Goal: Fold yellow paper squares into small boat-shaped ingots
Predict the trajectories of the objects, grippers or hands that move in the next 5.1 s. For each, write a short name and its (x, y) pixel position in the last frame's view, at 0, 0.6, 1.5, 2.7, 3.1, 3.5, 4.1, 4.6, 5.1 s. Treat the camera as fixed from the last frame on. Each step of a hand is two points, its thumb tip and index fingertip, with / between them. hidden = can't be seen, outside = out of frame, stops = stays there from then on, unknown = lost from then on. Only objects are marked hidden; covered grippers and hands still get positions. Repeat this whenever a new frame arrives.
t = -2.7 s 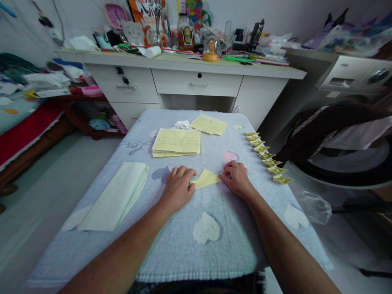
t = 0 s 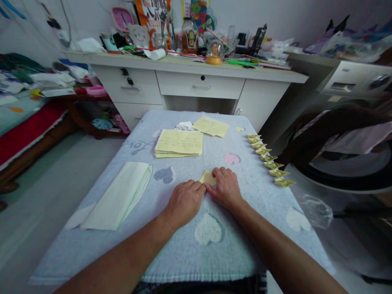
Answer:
folded yellow paper: (208, 178) (212, 179) (208, 178) (205, 178) (206, 180) (207, 183) (203, 184) (205, 189) (209, 183)
left hand: (202, 193)/(204, 194) (205, 192)/(207, 189) (204, 184)/(207, 177) (205, 182)/(200, 166) (204, 184)/(203, 169) (205, 183)/(204, 168) (200, 180)/(205, 175) (205, 188)/(203, 182) (203, 181)/(203, 169)
right hand: (204, 182)/(213, 177) (228, 178)/(231, 159) (211, 183)/(210, 179) (210, 183)/(210, 182) (213, 182)/(212, 177) (216, 187)/(212, 178) (216, 187)/(209, 177) (210, 179)/(213, 184) (214, 174)/(217, 180)

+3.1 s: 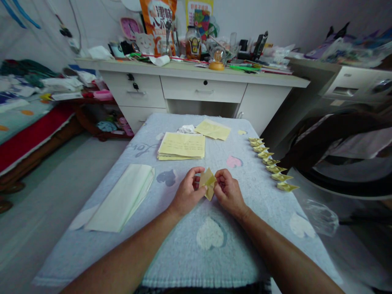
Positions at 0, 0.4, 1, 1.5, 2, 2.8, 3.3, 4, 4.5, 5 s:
folded yellow paper: (208, 183) (209, 186) (206, 187) (207, 192) (211, 186) (212, 195) (208, 186) (207, 185) (204, 180) (203, 181)
left hand: (207, 187)/(205, 172) (208, 186)/(207, 171) (203, 183)/(207, 178) (207, 191)/(206, 185) (206, 184)/(206, 172) (211, 189)/(210, 183) (207, 183)/(203, 178) (210, 190)/(206, 174) (207, 186)/(199, 169) (207, 187)/(198, 169)
right hand: (215, 186)/(215, 180) (218, 190)/(214, 181) (218, 190)/(212, 180) (213, 182)/(215, 187) (217, 177)/(220, 183) (214, 181)/(215, 186) (217, 178)/(215, 177) (215, 180)/(217, 187) (214, 186)/(216, 184) (214, 190)/(207, 189)

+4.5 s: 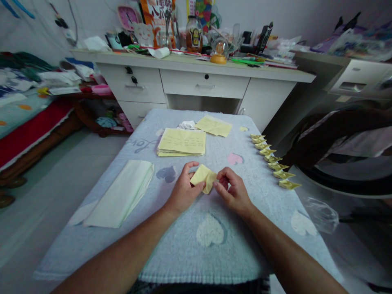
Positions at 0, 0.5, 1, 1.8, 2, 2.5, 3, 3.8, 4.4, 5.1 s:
folded yellow paper: (204, 177) (203, 178) (204, 176) (203, 175) (203, 175) (203, 173) (205, 173) (205, 175) (209, 178) (204, 187)
left hand: (207, 183)/(200, 166) (207, 184)/(198, 165) (207, 184)/(203, 169) (208, 186)/(201, 164) (207, 185)/(202, 165) (208, 181)/(205, 168) (210, 182)/(205, 169) (207, 186)/(198, 161) (201, 182)/(210, 173) (207, 183)/(207, 179)
right hand: (215, 183)/(216, 181) (214, 187)/(208, 186) (216, 185)/(211, 186) (215, 186)/(209, 186) (214, 186)/(209, 186) (217, 180)/(219, 167) (215, 176)/(216, 180) (215, 176)/(217, 180) (218, 175)/(217, 175) (211, 183)/(213, 189)

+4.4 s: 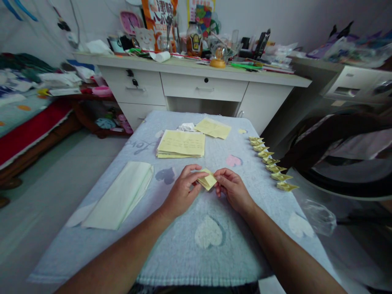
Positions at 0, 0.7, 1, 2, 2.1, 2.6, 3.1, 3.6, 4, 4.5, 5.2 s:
folded yellow paper: (208, 180) (203, 189) (202, 192) (201, 191) (201, 191) (203, 191) (201, 191) (202, 193) (202, 197) (206, 194) (210, 190)
left hand: (200, 184)/(209, 175) (206, 184)/(205, 180) (204, 185)/(204, 182) (204, 182)/(204, 186) (204, 182)/(204, 186) (204, 186)/(203, 187) (199, 177)/(203, 184) (205, 182)/(203, 186) (206, 184)/(204, 187) (207, 186)/(203, 189) (206, 187)/(203, 190)
right hand: (217, 176)/(216, 177) (209, 184)/(211, 191) (208, 187)/(211, 185) (207, 188)/(208, 191) (207, 188)/(208, 191) (211, 182)/(211, 183) (206, 185)/(209, 192) (207, 185)/(209, 191) (206, 186)/(207, 191) (208, 184)/(209, 187) (213, 182)/(213, 185)

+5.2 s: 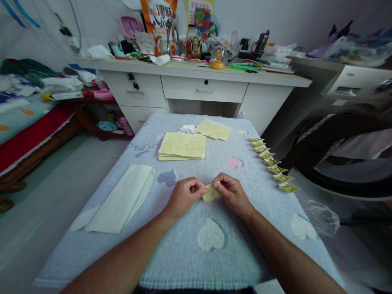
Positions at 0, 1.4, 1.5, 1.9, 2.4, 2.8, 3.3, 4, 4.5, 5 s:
folded yellow paper: (211, 193) (213, 183) (211, 184) (206, 187) (209, 185) (209, 186) (209, 186) (210, 183) (208, 190) (205, 189)
left hand: (207, 189)/(204, 192) (204, 184)/(202, 184) (203, 184)/(202, 183) (209, 193)/(211, 178) (202, 188)/(207, 187) (201, 188)/(207, 188) (202, 189)/(209, 188) (203, 187)/(208, 186) (205, 201)/(206, 194) (204, 198)/(206, 194)
right hand: (214, 184)/(215, 187) (215, 185)/(214, 185) (216, 185)/(212, 186) (216, 188)/(209, 187) (220, 185)/(215, 183) (218, 183)/(214, 184) (216, 187)/(211, 185) (218, 189)/(213, 178) (216, 198)/(210, 192) (212, 197)/(209, 193)

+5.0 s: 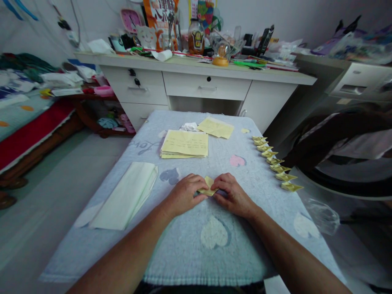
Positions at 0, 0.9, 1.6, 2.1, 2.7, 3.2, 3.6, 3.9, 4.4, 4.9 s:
left hand: (207, 196)/(209, 192) (207, 195)/(208, 191) (202, 190)/(200, 190) (200, 187)/(198, 189) (200, 187)/(197, 189) (200, 187)/(196, 190) (198, 183)/(195, 187) (207, 190)/(210, 189) (212, 197)/(215, 193) (211, 198)/(214, 196)
right hand: (215, 195)/(212, 191) (214, 189)/(212, 192) (215, 189)/(216, 189) (216, 184)/(218, 187) (215, 184)/(218, 188) (215, 184)/(218, 188) (215, 184)/(218, 188) (215, 184)/(218, 188) (215, 184)/(218, 188) (218, 185)/(219, 188)

